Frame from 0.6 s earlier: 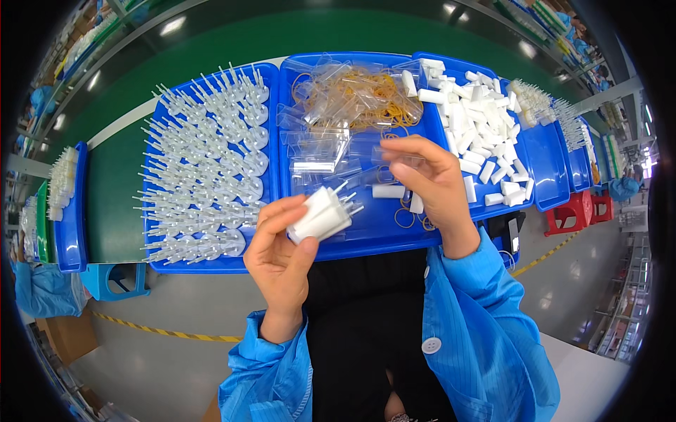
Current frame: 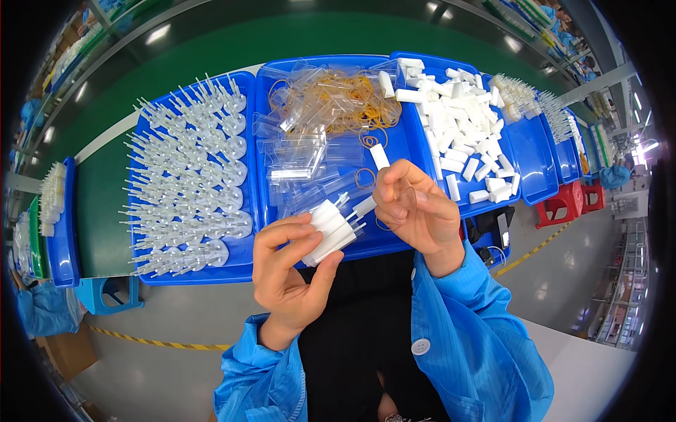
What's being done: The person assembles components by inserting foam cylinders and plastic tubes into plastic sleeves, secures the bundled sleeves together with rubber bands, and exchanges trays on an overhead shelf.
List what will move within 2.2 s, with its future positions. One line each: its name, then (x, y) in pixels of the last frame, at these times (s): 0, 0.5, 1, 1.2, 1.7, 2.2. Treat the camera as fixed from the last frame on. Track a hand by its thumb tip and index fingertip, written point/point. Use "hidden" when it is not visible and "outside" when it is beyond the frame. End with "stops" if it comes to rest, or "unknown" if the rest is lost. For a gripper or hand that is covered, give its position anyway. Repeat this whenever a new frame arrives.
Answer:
clear plastic sleeve: (389, 193) (375, 240) (403, 217) (385, 212) (372, 221) (374, 217)
right hand: (422, 197)/(383, 174) (378, 259)/(355, 229) (406, 223)/(400, 188) (394, 215)/(393, 186) (374, 227)/(375, 201) (374, 224)/(375, 200)

